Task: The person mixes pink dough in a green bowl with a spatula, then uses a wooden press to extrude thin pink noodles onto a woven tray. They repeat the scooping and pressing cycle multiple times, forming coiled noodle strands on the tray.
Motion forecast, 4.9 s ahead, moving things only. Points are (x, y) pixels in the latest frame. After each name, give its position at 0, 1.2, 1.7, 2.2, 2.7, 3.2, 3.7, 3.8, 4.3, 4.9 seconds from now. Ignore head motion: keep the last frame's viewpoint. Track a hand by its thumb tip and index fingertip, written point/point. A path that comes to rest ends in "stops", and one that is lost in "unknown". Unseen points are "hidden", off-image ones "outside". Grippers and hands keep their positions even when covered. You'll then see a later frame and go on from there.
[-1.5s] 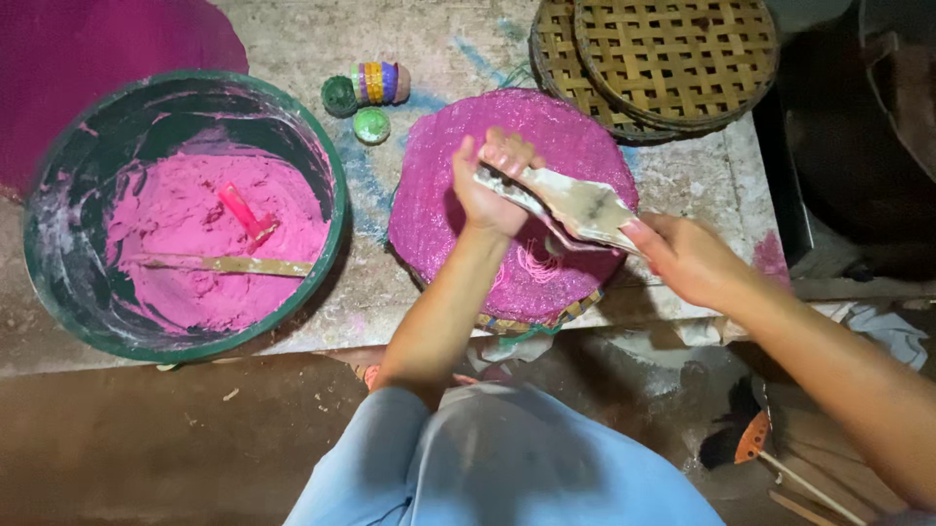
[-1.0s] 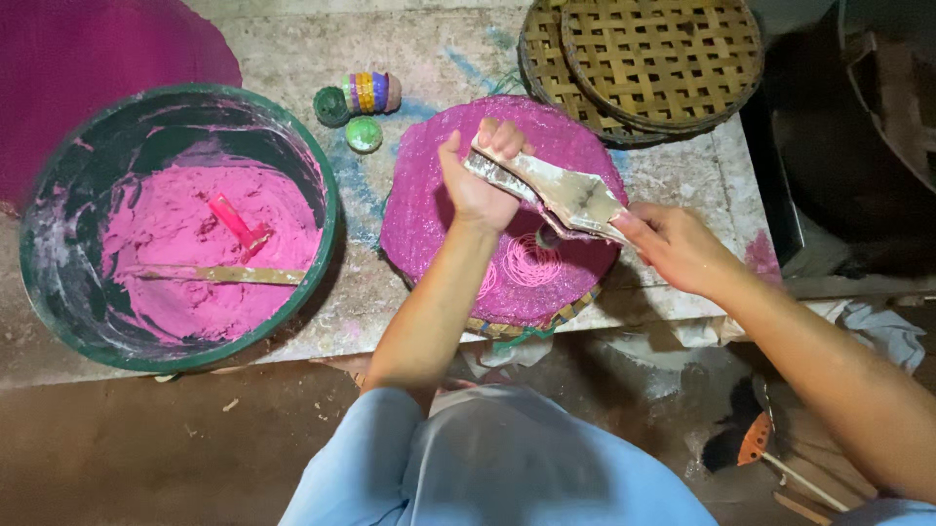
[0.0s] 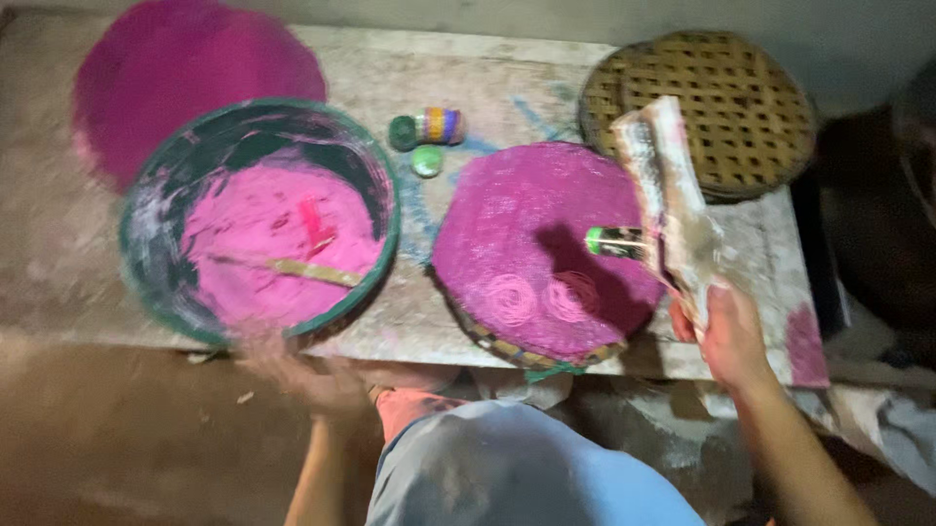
wooden noodle press: (670, 226) (125, 406) (132, 285) (84, 286) (102, 304) (85, 242) (213, 244) (232, 263) (206, 242) (137, 240)
flat wooden spatula: (290, 267) (290, 267) (299, 259) (308, 251) (295, 248) (278, 243) (233, 236) (222, 234) (157, 224) (125, 231)
left hand: (329, 340)/(294, 316) (129, 395)/(213, 340) (127, 324)/(191, 299) (123, 302)/(132, 292) (130, 317)/(128, 299) (119, 246)/(103, 235) (233, 267)/(230, 235) (244, 287)/(244, 257) (235, 264)/(236, 237) (150, 245)/(135, 203)
right hand: (721, 281)/(675, 293) (146, 383)/(221, 353) (227, 176)/(213, 166) (352, 263)/(349, 253) (300, 226)/(299, 220) (320, 251)/(320, 240) (256, 263)/(245, 249) (237, 279)/(219, 263) (223, 221)/(215, 216) (140, 260)/(131, 250)

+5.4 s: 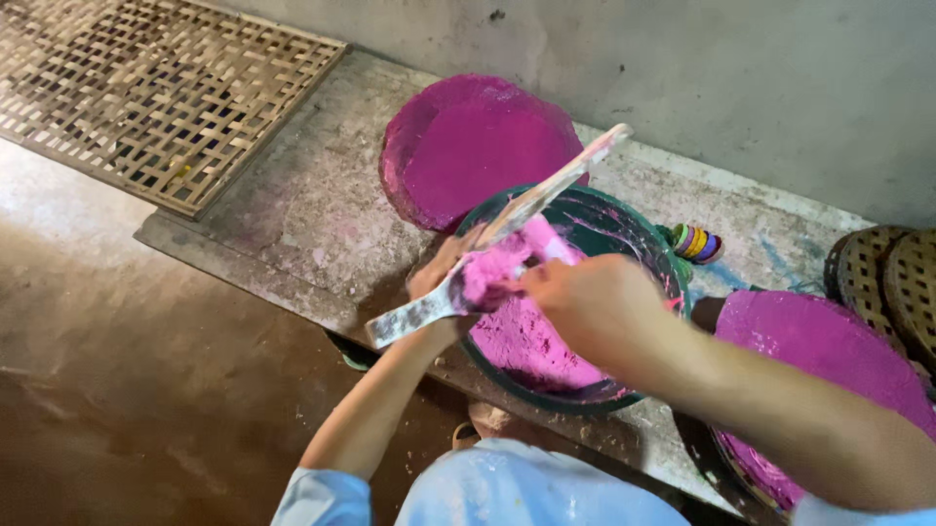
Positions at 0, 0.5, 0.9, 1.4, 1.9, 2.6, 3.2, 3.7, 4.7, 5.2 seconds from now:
wooden noodle press: (483, 266) (460, 244) (466, 232) (495, 254) (476, 258) (470, 243) (501, 218) (614, 291) outside outside
flat wooden spatula: (512, 285) (491, 241) (529, 250) (545, 283) (515, 281) (512, 243) (524, 286) (531, 310) (546, 362) (546, 362)
round woven tray with pink liner: (819, 394) (819, 394) (819, 394) (819, 394) (819, 394) (819, 394) (819, 394) (819, 394) (819, 394) (748, 393)
left hand: (495, 271)/(480, 232) (472, 245)/(448, 207) (471, 244)/(464, 208) (478, 247)/(470, 203) (484, 282)/(488, 270) (480, 256)/(471, 218) (493, 236)/(470, 175) (548, 350)/(572, 337) outside (678, 329)/(660, 306)
right hand: (567, 304)/(546, 284) (548, 290)/(532, 247) (558, 297)/(551, 271) (554, 296)/(560, 301) (600, 295)/(575, 276) (556, 287)/(546, 255) (550, 315)/(544, 286) (743, 364)/(746, 271) outside outside

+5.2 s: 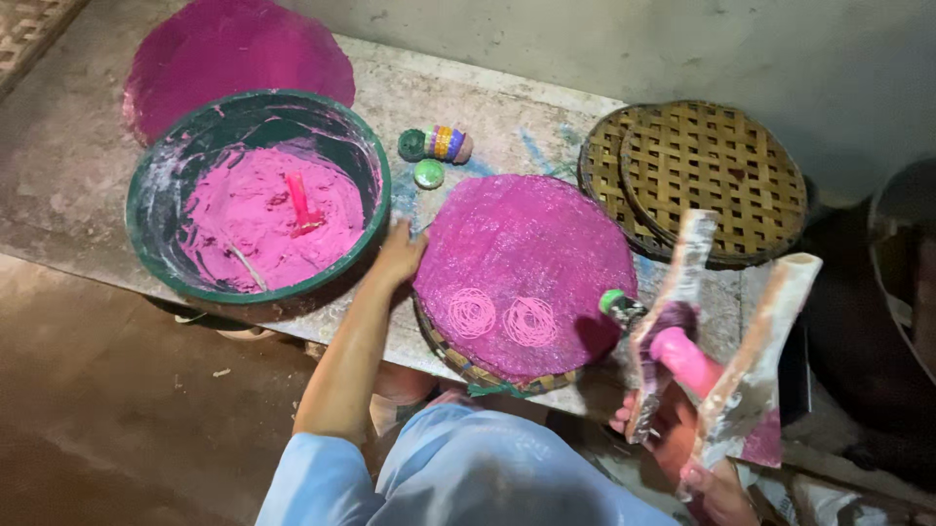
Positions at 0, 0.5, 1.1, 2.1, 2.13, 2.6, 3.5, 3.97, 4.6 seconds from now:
wooden noodle press: (695, 365) (635, 295) (532, 322) (513, 268) (515, 270) (530, 255) (549, 287) (590, 259) (580, 230)
round woven tray with pink liner: (524, 282) (529, 285) (527, 256) stops
left hand: (438, 229)/(427, 210) (453, 319)/(433, 293) (414, 235)/(463, 200) (415, 192)/(432, 183) (415, 194)/(432, 186) (424, 177)/(466, 174) (432, 204)/(494, 175) (499, 186)/(523, 161) (492, 168)/(505, 160)
right hand: (685, 455)/(652, 373) (629, 383)/(612, 325) (613, 345)/(568, 383) (573, 291)/(569, 338) (574, 293)/(568, 342) (590, 278)/(578, 310) (621, 313)/(586, 343) (664, 282)/(629, 314) (625, 261)/(623, 300)

